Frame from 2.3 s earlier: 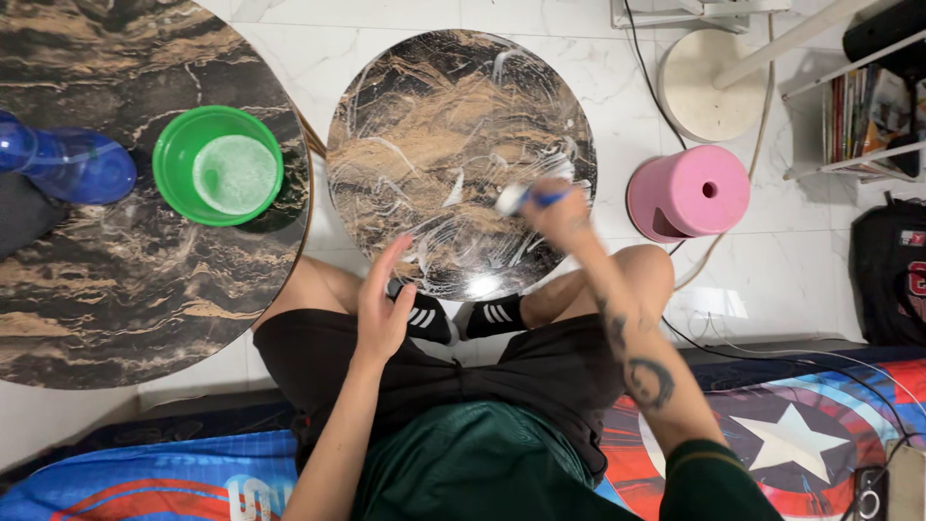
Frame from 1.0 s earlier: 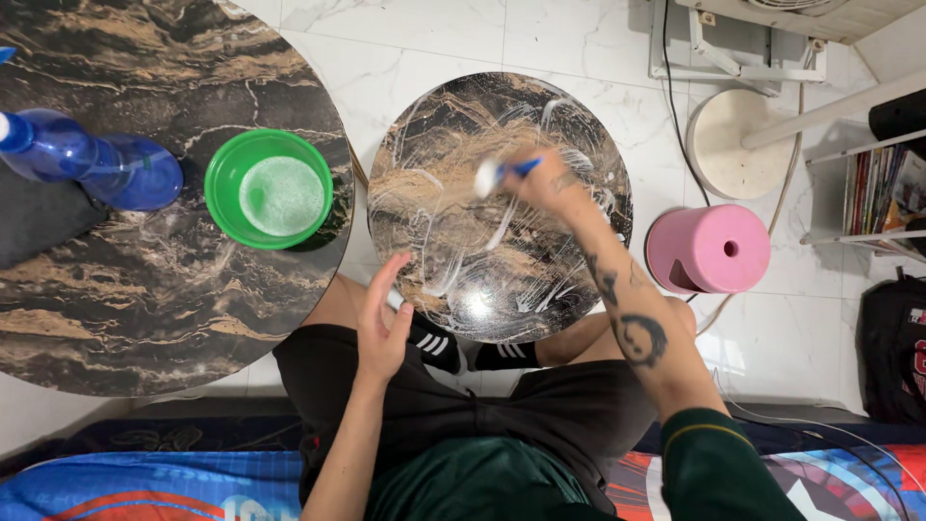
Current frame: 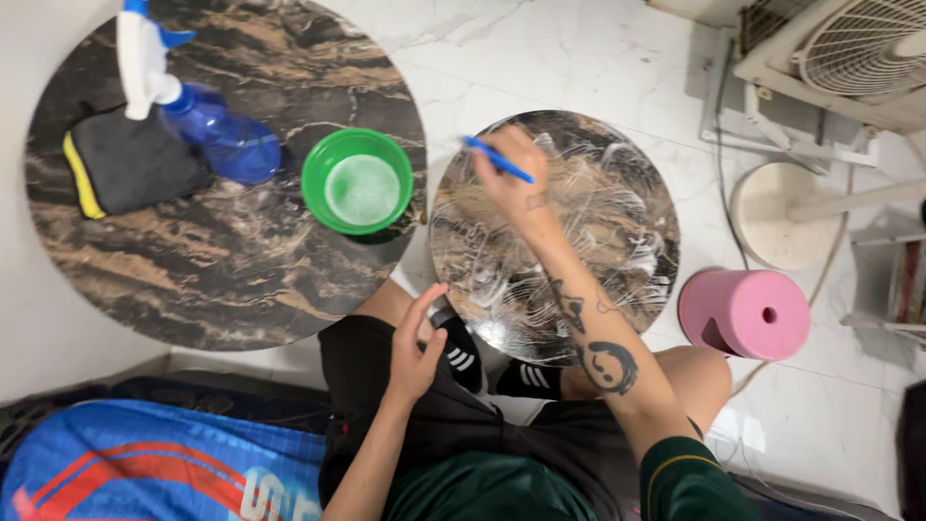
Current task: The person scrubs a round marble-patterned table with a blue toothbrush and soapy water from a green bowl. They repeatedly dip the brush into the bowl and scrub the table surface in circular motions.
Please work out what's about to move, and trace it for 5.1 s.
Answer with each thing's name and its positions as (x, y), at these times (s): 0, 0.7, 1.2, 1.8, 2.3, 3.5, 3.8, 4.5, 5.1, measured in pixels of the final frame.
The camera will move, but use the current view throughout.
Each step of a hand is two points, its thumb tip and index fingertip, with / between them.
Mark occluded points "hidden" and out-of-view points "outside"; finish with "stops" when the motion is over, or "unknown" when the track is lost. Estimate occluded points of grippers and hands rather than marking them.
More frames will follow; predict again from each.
blue scrub brush with white bristles: (495, 158) (346, 158) (376, 179) (549, 178) (549, 187) (570, 131) (479, 192) (508, 300) (527, 200)
left hand: (444, 327)/(439, 288) (425, 342)/(417, 300) (423, 344)/(412, 302) (429, 345)/(420, 302) (431, 344)/(422, 302) (429, 348)/(420, 305) (427, 348)/(418, 303) (429, 346)/(420, 303) (446, 353)/(439, 310)
right hand: (477, 149)/(478, 146) (338, 176)/(349, 174) (368, 181)/(371, 174) (535, 180)/(540, 182) (530, 196)/(531, 201) (560, 131)/(564, 134) (478, 196)/(479, 199) (508, 295)/(508, 292) (533, 194)/(528, 193)

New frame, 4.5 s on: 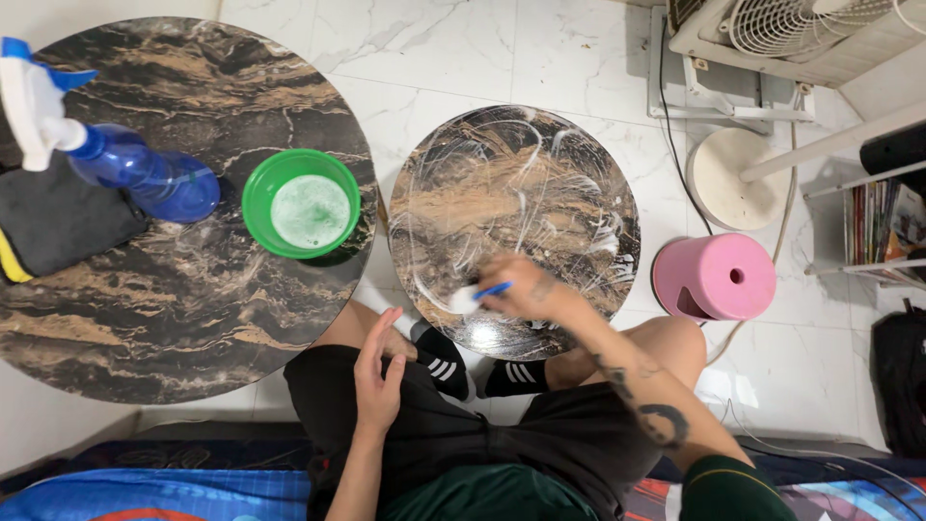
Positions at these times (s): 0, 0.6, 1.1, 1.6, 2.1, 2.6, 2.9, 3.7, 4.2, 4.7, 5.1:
blue scrub brush with white bristles: (479, 295) (484, 194) (593, 150) (608, 184) (634, 282) (590, 220) (554, 280) (598, 321) (597, 299) (464, 283) (509, 318)
left hand: (405, 353)/(390, 312) (422, 357)/(409, 316) (424, 358)/(412, 316) (431, 358)/(421, 315) (436, 358)/(426, 314) (426, 363)/(417, 317) (424, 365)/(414, 320) (433, 371)/(422, 323) (427, 374)/(415, 327) (413, 379)/(401, 334) (405, 371)/(392, 328)
right hand: (479, 290)/(479, 287) (489, 187)/(485, 187) (585, 156)/(587, 157) (603, 190)/(600, 187) (624, 284)/(626, 279) (590, 229)/(585, 229) (561, 288)/(558, 288) (588, 321)/(592, 319) (587, 298)/(590, 300) (473, 288)/(475, 282) (514, 316)/(509, 312)

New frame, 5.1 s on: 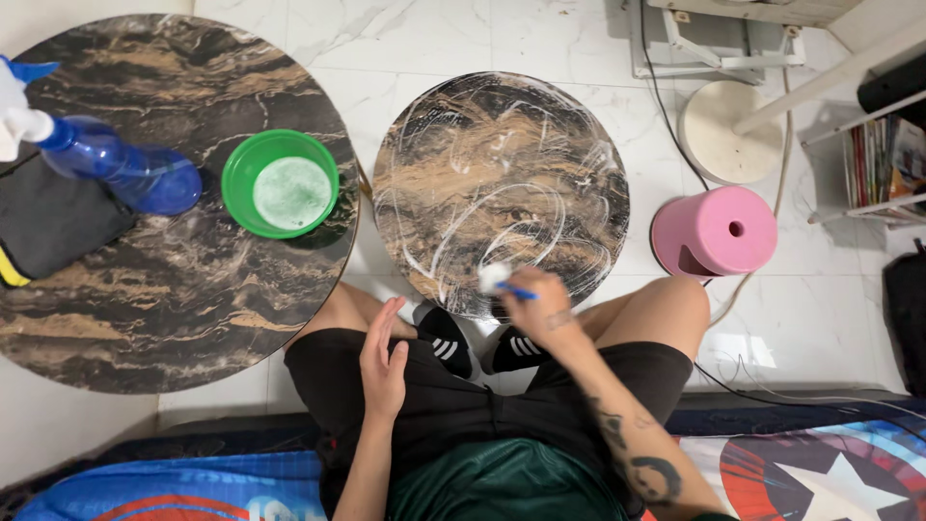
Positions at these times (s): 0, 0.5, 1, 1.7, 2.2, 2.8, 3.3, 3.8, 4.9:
blue scrub brush with white bristles: (506, 285) (547, 229) (423, 172) (392, 197) (475, 123) (501, 187) (482, 290) (565, 241) (451, 142)
left hand: (407, 341)/(392, 302) (394, 343)/(377, 304) (391, 345)/(375, 307) (388, 345)/(370, 308) (389, 348)/(372, 311) (407, 343)/(392, 302) (410, 338)/(394, 301) (411, 338)/(396, 300) (402, 315)/(385, 277)
right hand: (511, 283)/(506, 280) (542, 232)/(546, 231) (430, 178)/(428, 175) (396, 199)/(394, 202) (476, 128)/(472, 128) (505, 186)/(499, 192) (484, 299)/(486, 292) (563, 244)/(566, 250) (451, 153)/(445, 153)

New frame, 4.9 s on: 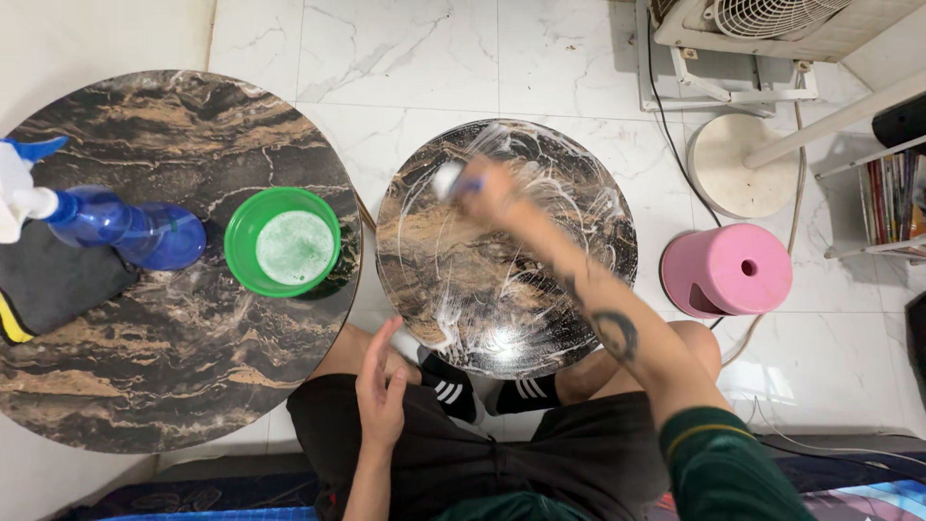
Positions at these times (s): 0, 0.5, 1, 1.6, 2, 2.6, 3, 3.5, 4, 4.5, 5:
blue scrub brush with white bristles: (459, 182) (483, 134) (531, 218) (526, 304) (564, 247) (558, 283) (609, 253) (528, 331) (638, 222) (536, 283) (475, 320)
left hand: (406, 365)/(390, 324) (407, 367)/(392, 326) (406, 367)/(392, 324) (423, 365)/(410, 323) (424, 367)/(415, 323) (468, 333)/(462, 294) (449, 342)/(444, 302) (432, 353)/(423, 313) (434, 353)/(425, 315) (427, 355)/(416, 318) (422, 361)/(409, 322)
right hand: (459, 193)/(453, 192) (474, 148)/(476, 154) (531, 223)/(529, 225) (530, 308)/(530, 305) (565, 263)/(559, 255) (561, 298)/(555, 294) (601, 259)/(604, 260) (542, 337)/(538, 331) (636, 229)/(639, 228) (542, 286)/(544, 289) (486, 324)/(487, 319)

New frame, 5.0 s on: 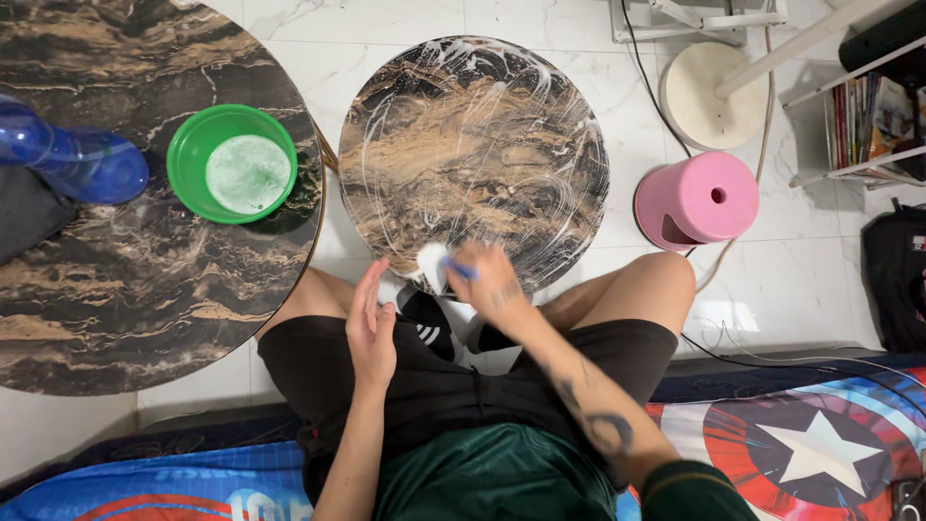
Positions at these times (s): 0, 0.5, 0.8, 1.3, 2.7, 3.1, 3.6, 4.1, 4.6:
blue scrub brush with white bristles: (446, 263) (480, 267) (464, 159) (431, 258) (423, 181) (426, 116) (493, 53) (418, 238) (519, 186)
left hand: (392, 303)/(376, 265) (389, 307)/(372, 271) (382, 311)/(367, 273) (376, 306)/(361, 267) (368, 308)/(352, 271) (376, 307)/(362, 268) (372, 306)/(358, 269) (365, 311)/(350, 274) (376, 308)/(361, 271)
right hand: (457, 267)/(458, 262) (480, 269)/(479, 265) (468, 166)/(469, 162) (434, 256)/(433, 253) (428, 177)/(422, 180) (423, 127)/(429, 132) (479, 52)/(483, 56) (415, 238)/(413, 237) (515, 197)/(505, 189)

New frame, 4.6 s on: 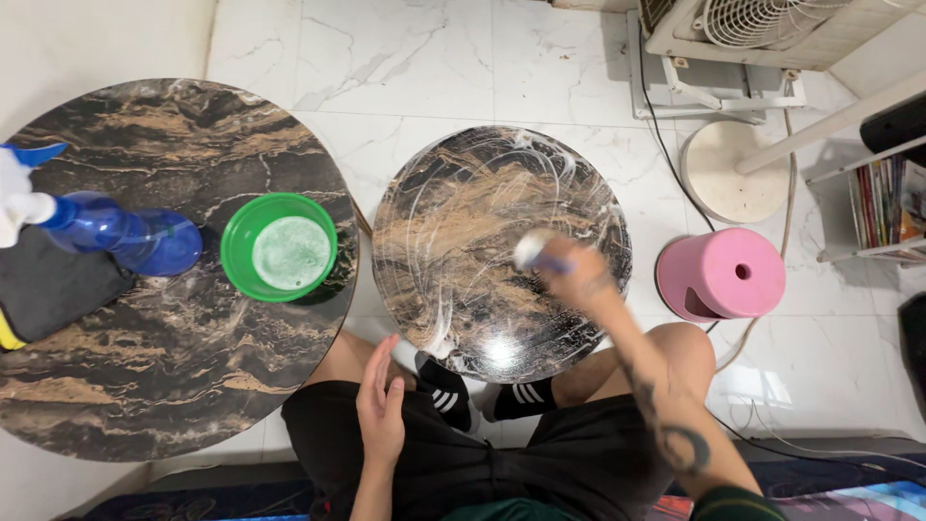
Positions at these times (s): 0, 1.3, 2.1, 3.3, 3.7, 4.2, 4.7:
blue scrub brush with white bristles: (541, 258) (477, 191) (500, 344) (434, 335) (580, 312) (480, 233) (403, 328)
left hand: (401, 379)/(388, 341) (403, 385)/(391, 344) (410, 390)/(396, 350) (407, 401)/(390, 360) (404, 400)/(389, 361) (399, 402)/(382, 364) (396, 401)/(378, 361)
right hand: (537, 268)/(527, 260) (482, 206)/(483, 207) (515, 339)/(510, 338) (442, 332)/(447, 327) (566, 314)/(574, 316) (481, 240)/(485, 242) (412, 327)/(415, 323)

